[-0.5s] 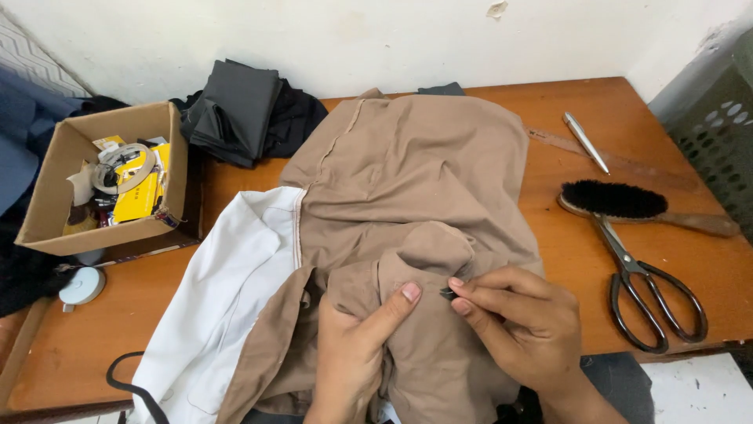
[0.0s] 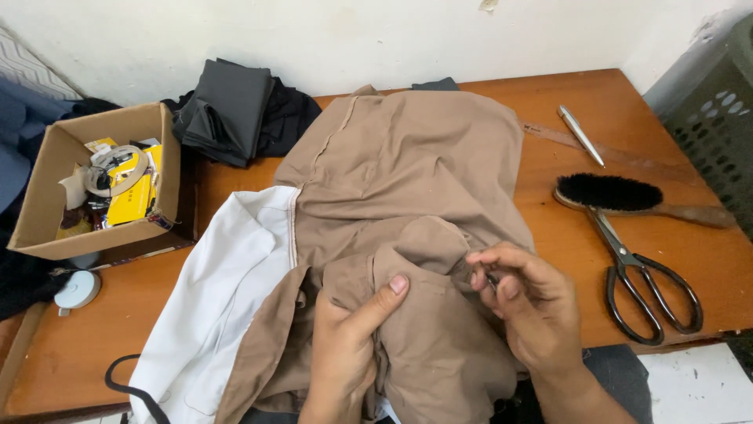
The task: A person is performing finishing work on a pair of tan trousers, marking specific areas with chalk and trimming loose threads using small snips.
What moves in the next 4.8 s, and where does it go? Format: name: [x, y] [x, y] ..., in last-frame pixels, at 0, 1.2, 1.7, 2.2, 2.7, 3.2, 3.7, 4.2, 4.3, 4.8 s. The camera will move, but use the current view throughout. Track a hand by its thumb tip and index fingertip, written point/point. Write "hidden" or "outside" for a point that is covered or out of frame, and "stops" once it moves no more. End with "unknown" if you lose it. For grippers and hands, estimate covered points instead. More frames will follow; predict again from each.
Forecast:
small black thread snips: [494, 280] [517, 261] [519, 342] [484, 292] [502, 296] [494, 310] [471, 314] [461, 313] stops
left hand: [402, 280]/[395, 249] [441, 345]/[444, 287] [412, 302]/[409, 273] [441, 330]/[440, 276] [428, 307]/[424, 268] [420, 302]/[425, 277] [426, 313]/[421, 276] [425, 312]/[424, 282] [426, 312]/[426, 280] [424, 305]/[425, 275]
right hand: [501, 287]/[468, 264] [488, 247]/[481, 260] [460, 325]/[474, 297] [445, 288]/[441, 285] [499, 311]/[478, 267] [451, 325]/[460, 297] [448, 322]/[458, 308] [446, 319]/[456, 308] [447, 319]/[457, 308] [445, 318]/[455, 302]

